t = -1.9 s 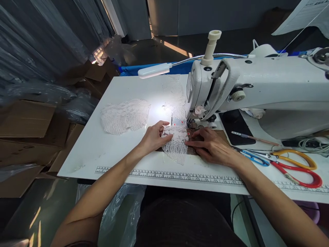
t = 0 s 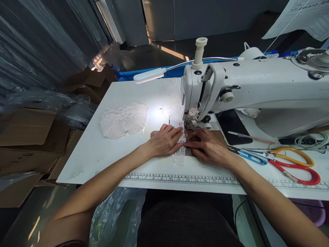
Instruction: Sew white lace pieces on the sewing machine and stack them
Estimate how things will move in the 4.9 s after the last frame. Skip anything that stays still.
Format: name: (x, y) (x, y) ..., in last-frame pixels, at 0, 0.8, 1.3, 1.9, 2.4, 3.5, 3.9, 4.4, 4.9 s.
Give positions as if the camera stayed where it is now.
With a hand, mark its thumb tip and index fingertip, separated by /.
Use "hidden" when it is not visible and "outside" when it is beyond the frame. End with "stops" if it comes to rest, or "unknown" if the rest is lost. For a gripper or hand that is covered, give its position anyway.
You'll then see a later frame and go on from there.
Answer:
white lace piece: (178, 143) (178, 140) (179, 139) (178, 137) (179, 134) (177, 135) (180, 133) (181, 132) (180, 128)
left hand: (183, 146)/(185, 136) (183, 142)/(186, 130) (184, 142)/(185, 132) (185, 141)/(185, 133) (186, 136)/(184, 127) (184, 144)/(182, 139) (181, 137)/(183, 139) (182, 143)/(182, 143) (182, 143)/(179, 145)
right hand: (192, 150)/(181, 146) (191, 145)/(183, 141) (192, 145)/(184, 141) (192, 144)/(184, 138) (189, 138)/(184, 134) (186, 141)/(186, 140) (190, 147)/(180, 142) (192, 143)/(184, 136) (191, 142)/(184, 134)

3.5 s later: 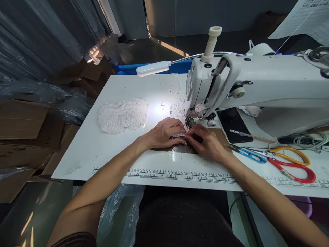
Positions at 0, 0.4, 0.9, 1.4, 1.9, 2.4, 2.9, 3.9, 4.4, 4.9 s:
white lace piece: (179, 132) (182, 130) (182, 129) (182, 125) (179, 123) (178, 120) (177, 117) (176, 113) (174, 109) (177, 112)
left hand: (186, 141)/(184, 136) (183, 134)/(185, 136) (184, 140)/(184, 140) (184, 140)/(180, 142) (182, 148)/(182, 143) (182, 146)/(186, 138) (185, 144)/(186, 133) (187, 143)/(186, 126) (187, 140)/(187, 119) (145, 115)/(138, 112)
right hand: (188, 138)/(187, 138) (191, 144)/(181, 139) (194, 140)/(185, 133) (193, 139)/(186, 131) (193, 141)/(185, 135) (193, 137)/(185, 130) (192, 139)/(186, 131) (201, 125)/(195, 126) (198, 137)/(195, 128) unknown

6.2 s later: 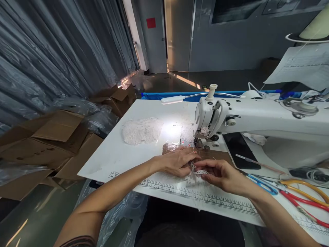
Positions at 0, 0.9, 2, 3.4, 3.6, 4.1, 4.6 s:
white lace piece: (194, 174) (202, 160) (184, 158) (184, 159) (184, 159) (186, 159) (187, 159)
left hand: (188, 167)/(201, 163) (190, 164)/(190, 159) (184, 154)/(181, 144) (183, 154)/(181, 144) (183, 153)/(181, 144) (188, 154)/(188, 150) (192, 160)/(192, 151)
right hand: (200, 178)/(191, 168) (208, 156)/(207, 152) (199, 159)/(192, 151) (201, 169)/(191, 161) stops

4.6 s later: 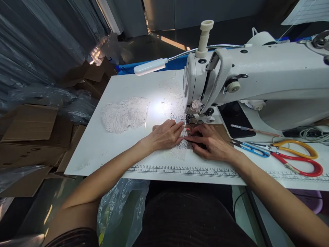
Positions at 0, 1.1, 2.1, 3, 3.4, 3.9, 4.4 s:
white lace piece: (179, 139) (181, 134) (181, 132) (180, 126) stops
left hand: (184, 139)/(183, 129) (185, 134)/(186, 124) (184, 134)/(187, 128) (178, 124)/(180, 118) (182, 139)/(179, 137) (188, 139)/(186, 131) (183, 134)/(185, 134)
right hand: (193, 147)/(183, 140) (193, 140)/(185, 134) (193, 137)/(184, 130) (201, 134)/(194, 126) (200, 129)/(194, 128) (190, 133)/(189, 131) (192, 140)/(183, 135)

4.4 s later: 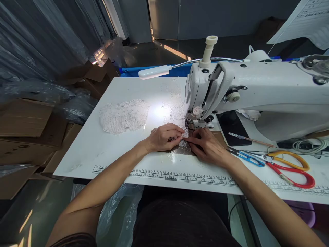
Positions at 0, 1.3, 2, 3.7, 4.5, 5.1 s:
white lace piece: (180, 132) (180, 129) (178, 123) (176, 114) (177, 112) (177, 114)
left hand: (182, 138)/(184, 139) (181, 147)/(182, 148) (182, 148)/(182, 142) (185, 143)/(186, 128) (185, 139)/(184, 120) (134, 114)/(132, 119)
right hand: (191, 146)/(182, 140) (194, 142)/(184, 136) (192, 138)/(185, 131) (202, 123)/(198, 131) (196, 139)/(193, 128) (195, 139)/(193, 130)

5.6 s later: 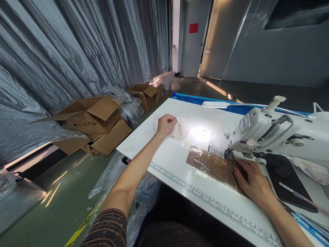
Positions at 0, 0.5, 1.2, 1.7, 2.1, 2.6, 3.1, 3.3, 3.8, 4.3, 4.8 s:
white lace piece: (171, 126) (172, 126) (224, 183) (230, 170) (235, 172) (213, 166) stops
left hand: (176, 122)/(176, 126) (173, 122)/(177, 119) (225, 169)/(222, 146) (215, 159)/(215, 159) (224, 175)/(222, 168) (214, 163)/(212, 150) (213, 159)/(208, 145) (215, 158)/(208, 145) (214, 159)/(208, 145) (212, 159)/(208, 146) (214, 156)/(213, 146)
right hand: (235, 170)/(234, 161) (235, 169)/(233, 160) (230, 207)/(229, 208) (242, 168)/(239, 166) (240, 170)/(246, 174) (232, 169)/(225, 162) (233, 169)/(224, 159) (232, 172)/(223, 162) (233, 179)/(221, 171) stops

